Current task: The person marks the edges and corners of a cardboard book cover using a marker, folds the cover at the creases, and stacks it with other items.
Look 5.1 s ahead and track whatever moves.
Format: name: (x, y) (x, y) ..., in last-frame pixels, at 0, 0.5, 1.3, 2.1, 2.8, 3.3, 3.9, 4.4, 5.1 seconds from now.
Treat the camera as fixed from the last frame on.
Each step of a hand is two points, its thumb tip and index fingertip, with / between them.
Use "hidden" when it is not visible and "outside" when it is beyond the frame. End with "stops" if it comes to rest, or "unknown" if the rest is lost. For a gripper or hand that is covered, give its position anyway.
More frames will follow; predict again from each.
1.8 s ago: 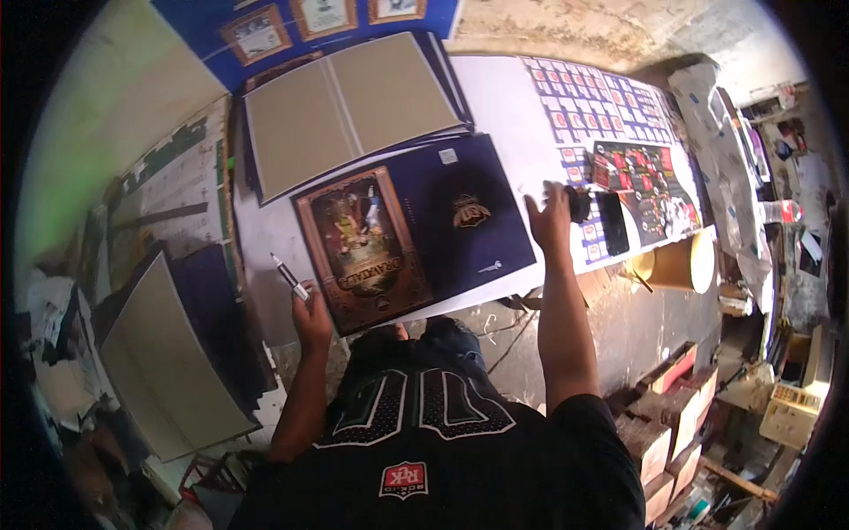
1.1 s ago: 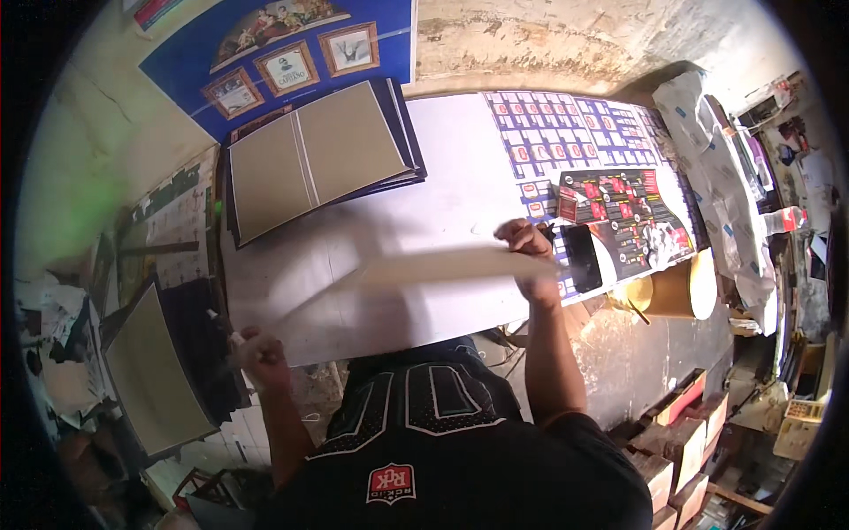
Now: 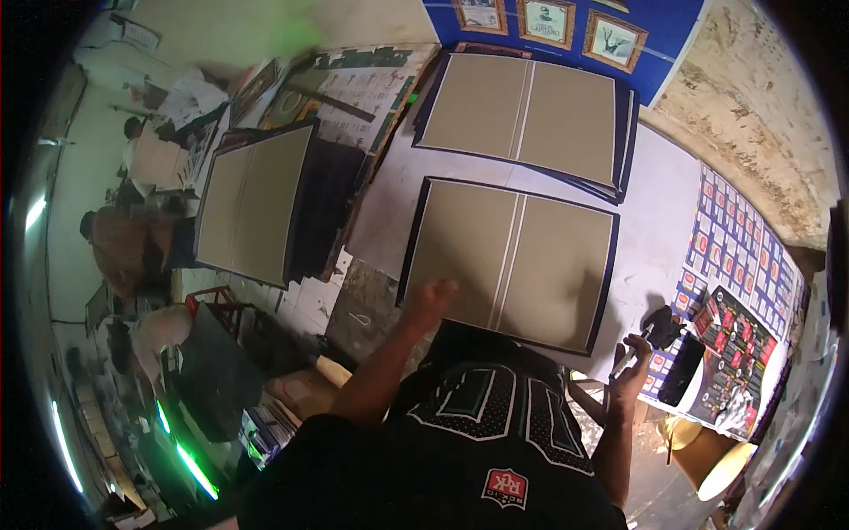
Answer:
navy book cover with cardboard lining: (509, 262) (509, 262) (471, 269) (474, 263) stops
black and white marker: (624, 360) (669, 363) (552, 260) (458, 188) (454, 184) stops
left hand: (451, 280)/(443, 277) (386, 260)/(375, 264) (436, 219)/(423, 209) (429, 225)/(420, 214) stops
right hand: (619, 341)/(632, 333) (667, 343)/(670, 333) (526, 259)/(531, 247) (445, 205)/(439, 194) (443, 199)/(438, 188) stops

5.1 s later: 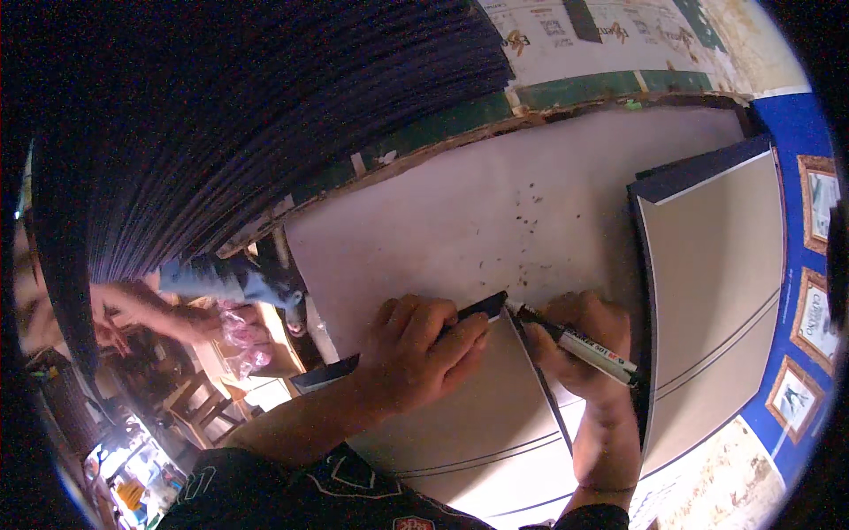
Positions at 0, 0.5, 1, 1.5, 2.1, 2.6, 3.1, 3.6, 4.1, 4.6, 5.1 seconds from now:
right hand: (526, 328)/(550, 317) (529, 318)/(552, 311) (526, 322)/(548, 311) (546, 327)/(572, 307) (535, 318)/(555, 321) (532, 315)/(554, 320) (534, 319)/(553, 316) (538, 312)/(551, 299) (526, 315)/(542, 303) (525, 319)/(545, 306) (530, 313)/(549, 298)

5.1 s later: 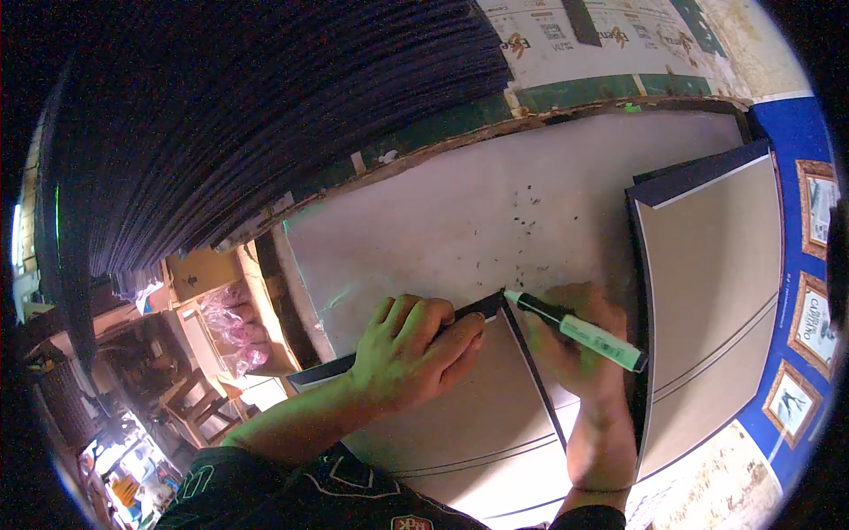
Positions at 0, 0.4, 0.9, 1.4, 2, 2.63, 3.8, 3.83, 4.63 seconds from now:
black and white marker: (576, 330) (578, 332) (576, 331) (572, 337) (577, 344) (563, 355) (569, 342) (569, 343) (568, 334)
right hand: (526, 314)/(545, 299) (525, 316)/(543, 301) (521, 318)/(541, 303) (520, 319)/(540, 310) (547, 320)/(553, 315) (534, 345)/(543, 328) (540, 337)/(549, 310) (540, 335)/(550, 308) (538, 325)/(548, 310)

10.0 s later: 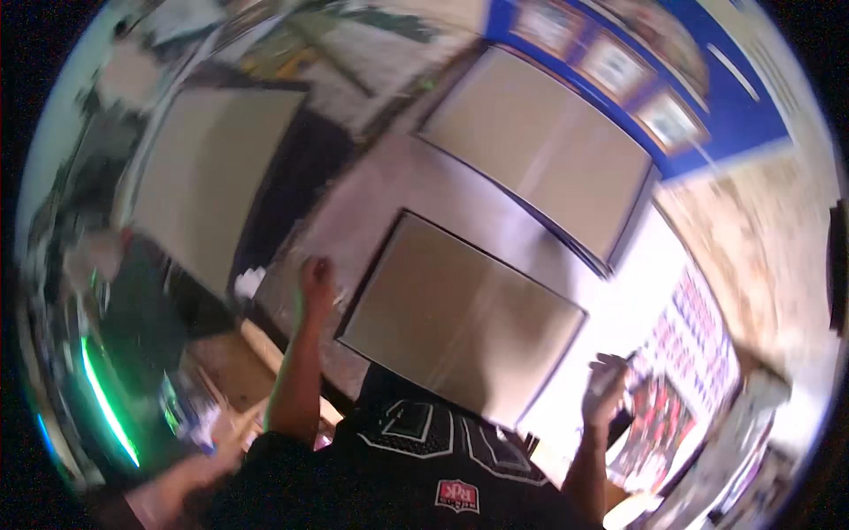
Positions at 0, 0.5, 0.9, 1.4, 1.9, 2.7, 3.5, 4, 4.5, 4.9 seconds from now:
navy book cover with cardboard lining: (462, 318) (458, 308) (465, 294) (471, 300) (464, 300) (657, 88) (518, 147) stops
black and white marker: (616, 375) (547, 386) (563, 386) (568, 384) (562, 366) (749, 279) (548, 170) (313, 190) (292, 215) (272, 228)
navy book cover with cardboard lining: (212, 179) (212, 179) (212, 179) (212, 179) (212, 179) (212, 179) (212, 179) (212, 179) (204, 200) (199, 206)
left hand: (330, 261)/(329, 266) (341, 291)/(335, 294) (345, 282)/(341, 292) (343, 277)/(347, 286) (339, 319)/(339, 318) (467, 51)/(451, 52) (319, 341)/(331, 335) (258, 315)/(267, 308) (235, 307)/(239, 300) (197, 302)/(197, 293)
right hand: (613, 363)/(602, 352) (531, 380)/(551, 370) (559, 383)/(569, 370) (560, 377)/(567, 366) (545, 355)/(566, 348) (737, 248)/(749, 245) (529, 169)/(526, 141) (309, 229)/(284, 186) (302, 252)/(259, 217) (279, 242)/(250, 234)

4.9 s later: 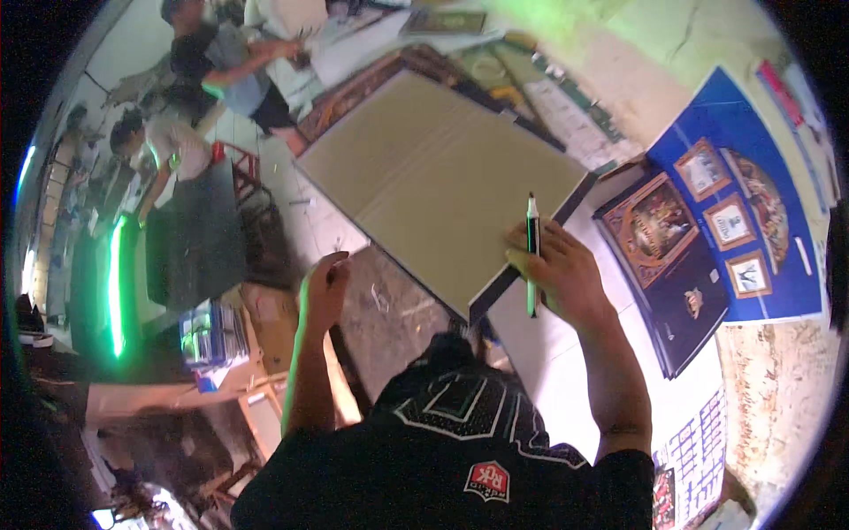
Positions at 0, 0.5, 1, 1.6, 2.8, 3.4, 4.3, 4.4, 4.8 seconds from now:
black and white marker: (532, 254) (714, 463) (692, 519) (631, 453) (604, 383) (608, 394) stops
navy book cover with cardboard lining: (438, 185) (665, 346) (686, 450) (600, 401) (565, 380) stops
black wiping cloth: (625, 476) (625, 476) (625, 476) (625, 476) (568, 456) (618, 442) (643, 414) (600, 443) (619, 429)
left hand: (349, 262)/(348, 253) (753, 411)/(803, 406) (753, 448)/(774, 428) (678, 383)/(668, 359) (599, 384)/(603, 375) (603, 393)/(607, 385) (600, 395)/(604, 386) stops
right hand: (525, 266)/(514, 249) (710, 430)/(741, 432) (698, 501)/(720, 498) (636, 452)/(639, 449) (561, 459)/(577, 448) (610, 440)/(622, 434) (642, 416)/(644, 418) (602, 439)/(607, 439) (619, 427)/(624, 428)

